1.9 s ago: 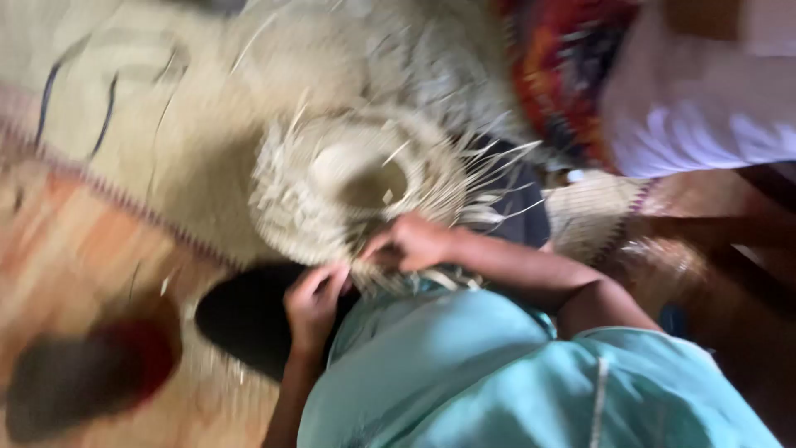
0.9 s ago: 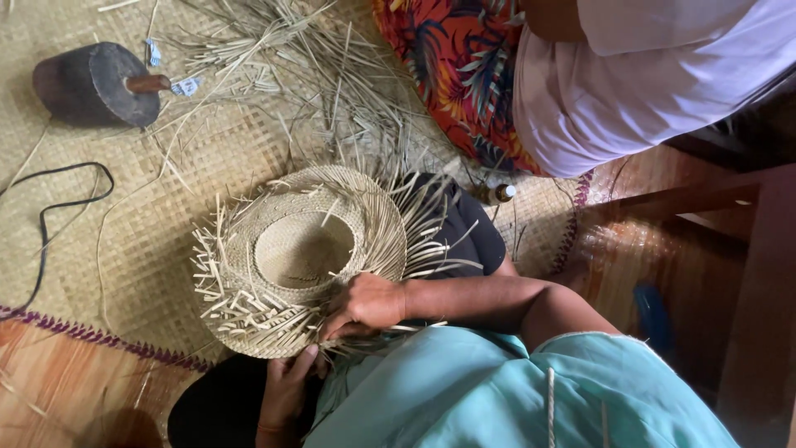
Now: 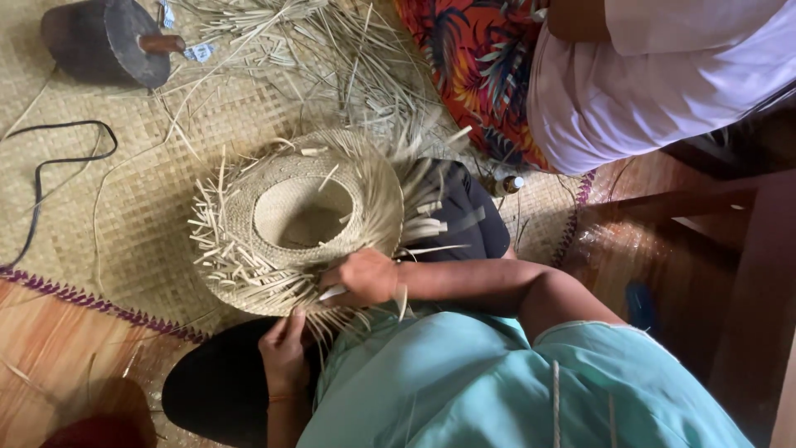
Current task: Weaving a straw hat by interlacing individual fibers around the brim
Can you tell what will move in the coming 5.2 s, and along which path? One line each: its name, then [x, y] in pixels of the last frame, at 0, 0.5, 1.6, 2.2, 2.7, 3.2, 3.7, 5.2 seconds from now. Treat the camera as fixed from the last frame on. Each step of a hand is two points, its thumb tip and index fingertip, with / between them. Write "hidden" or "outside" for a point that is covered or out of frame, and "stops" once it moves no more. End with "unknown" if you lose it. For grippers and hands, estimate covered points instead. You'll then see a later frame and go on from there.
woven straw hat: [302, 220] [311, 218] [300, 222] [308, 214] [308, 202] [323, 212] [320, 211] [312, 217]
small metal weaving tool: [331, 292] [324, 280] [310, 338] [313, 301] hidden hidden hidden [324, 264]
left hand: [298, 315]/[302, 311] [305, 305]/[304, 299] [293, 310]/[300, 317] [303, 313]/[298, 308] [326, 287]/[316, 285] [317, 282]/[313, 278] [315, 281]/[311, 281] [306, 264]/[306, 284]
right hand: [329, 304]/[331, 287] [320, 302]/[325, 293] [336, 333]/[319, 332] [326, 306]/[305, 302] [366, 261]/[348, 246] [337, 262]/[325, 261] [347, 255]/[328, 258] [345, 264]/[334, 261]

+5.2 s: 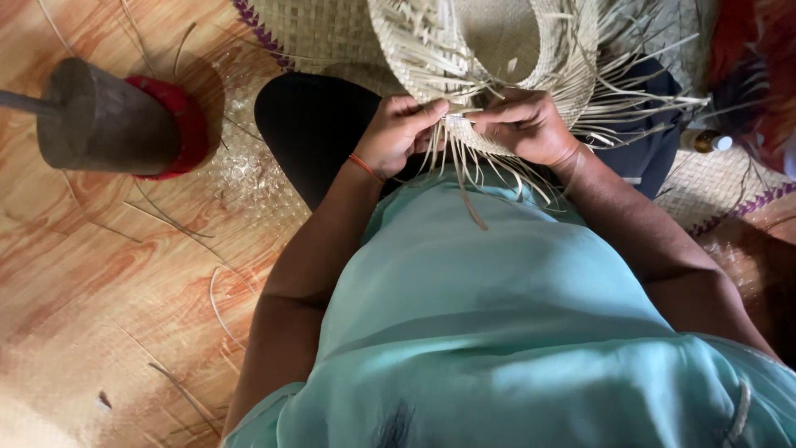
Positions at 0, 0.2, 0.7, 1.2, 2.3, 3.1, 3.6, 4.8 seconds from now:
woven straw hat: [488, 52] [484, 51] [487, 51] [488, 42] [511, 26] [500, 28] [501, 26] [492, 39]
small metal weaving tool: [458, 116] [457, 114] [452, 117] hidden [472, 84] [476, 90] [479, 87] hidden
left hand: [444, 102]/[427, 124] [438, 90]/[425, 117] [437, 101]/[428, 122] [442, 103]/[440, 120] [444, 117]/[445, 107] [443, 106]/[446, 100] [448, 116]/[448, 109] [456, 108]/[463, 103]
right hand: [478, 131]/[473, 119] [474, 128]/[464, 122] [479, 125]/[465, 120] [474, 128]/[469, 121] [494, 96]/[494, 87] [494, 105]/[496, 90] [495, 101]/[496, 86] [484, 122]/[485, 111]

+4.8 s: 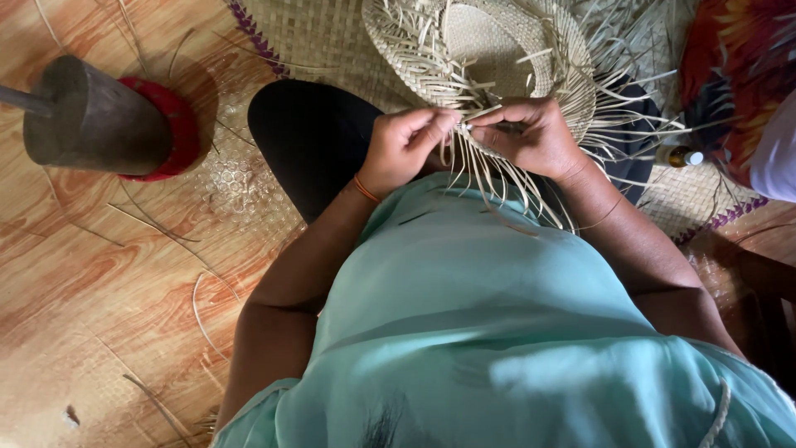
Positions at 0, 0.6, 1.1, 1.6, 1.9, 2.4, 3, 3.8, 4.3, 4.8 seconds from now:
woven straw hat: [485, 60] [486, 70] [479, 71] [476, 71] [473, 74] [470, 76] [472, 75] [474, 76] [482, 78] [478, 85]
left hand: [451, 121]/[458, 117] [455, 143]/[432, 167] [428, 132]/[415, 164] [420, 125]/[399, 150] [417, 126]/[408, 155] [420, 119]/[417, 150] [429, 120]/[408, 157] [426, 110]/[416, 137] [440, 117]/[429, 141] [438, 153]/[451, 149]
right hand: [476, 137]/[477, 127] [473, 148]/[465, 143] [535, 147]/[510, 139] [519, 143]/[506, 134] [482, 144]/[462, 144] [480, 146]/[461, 145] [478, 149]/[450, 148] [464, 153]/[448, 146] [473, 151]/[455, 140] [492, 156]/[473, 149]

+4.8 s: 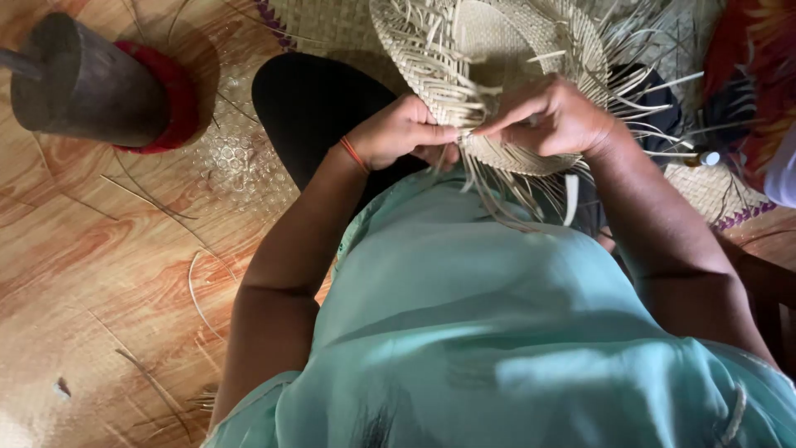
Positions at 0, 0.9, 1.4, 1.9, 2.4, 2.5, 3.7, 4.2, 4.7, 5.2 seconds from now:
woven straw hat: [498, 65] [521, 37] [513, 40] [508, 44] [504, 43] [505, 43] [505, 50] [507, 52] [500, 56] [496, 54]
small metal weaving tool: hidden [491, 101] [477, 103] [481, 116] hidden hidden hidden hidden hidden hidden
left hand: [451, 136]/[464, 133] [482, 131]/[483, 118] [462, 116]/[464, 105] [467, 116]/[459, 96] [458, 97]/[461, 116] [469, 115]/[460, 128] [477, 114]/[459, 119] [480, 133]/[468, 143] [435, 107]/[420, 145] [439, 111]/[422, 145]
right hand: [506, 142]/[488, 133] [502, 112]/[501, 102] [500, 115]/[497, 106] [498, 125]/[493, 117] [497, 130]/[489, 125] [498, 127]/[490, 122] [496, 142]/[486, 135] [520, 138]/[488, 132] [562, 143]/[528, 128] [514, 139]/[486, 137]

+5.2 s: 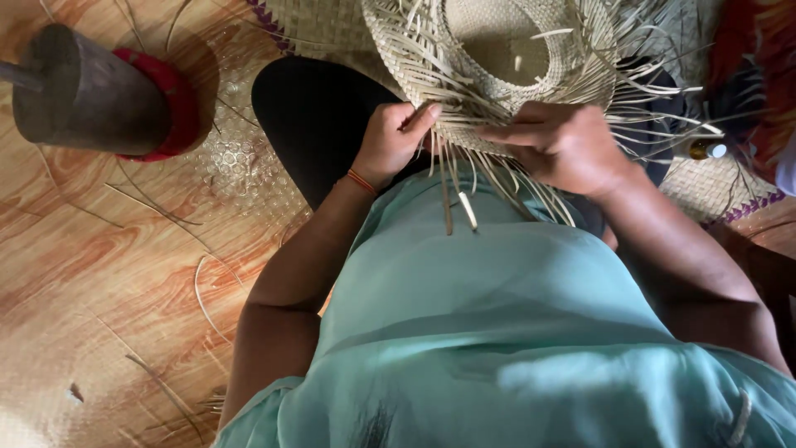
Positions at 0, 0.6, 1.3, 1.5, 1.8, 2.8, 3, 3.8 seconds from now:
woven straw hat: [493, 52] [492, 49] [492, 51] [494, 50] [495, 50] [500, 58] [514, 49] [509, 43]
left hand: [436, 111]/[419, 145] [436, 102]/[422, 142] [448, 106]/[421, 141] [455, 103]/[434, 135] [458, 96]/[439, 130] [459, 100]/[433, 138] [433, 102]/[442, 86] [453, 119]/[452, 125]
right hand: [512, 138]/[483, 137] [499, 133]/[470, 137] [480, 137]/[467, 129] [478, 133]/[466, 125] [478, 132]/[463, 124] [473, 132]/[466, 126] [495, 120]/[494, 111] [495, 117]/[492, 105]

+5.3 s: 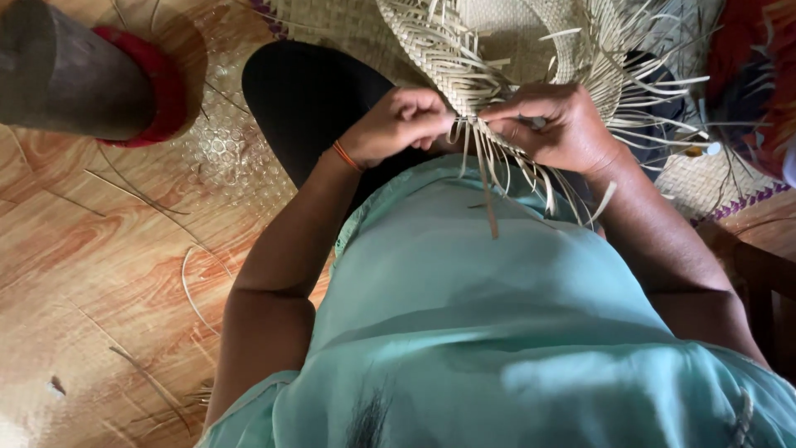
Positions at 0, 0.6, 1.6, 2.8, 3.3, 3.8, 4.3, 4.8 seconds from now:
woven straw hat: [510, 52] [502, 50] [493, 45] [501, 55] [500, 61] [504, 63] [499, 61] [509, 64]
left hand: [450, 123]/[442, 135] [466, 116]/[456, 131] [436, 106]/[416, 143] [451, 120]/[424, 147] [452, 115]/[421, 143] [463, 106]/[441, 132] [449, 106]/[427, 136] [451, 115]/[418, 140]
right hand: [494, 129]/[485, 117] [515, 126]/[482, 114] [490, 132]/[474, 130] [494, 145]/[470, 143] [483, 144]/[470, 136] [482, 143]/[475, 131] [482, 151]/[471, 136] [491, 139]/[473, 134]

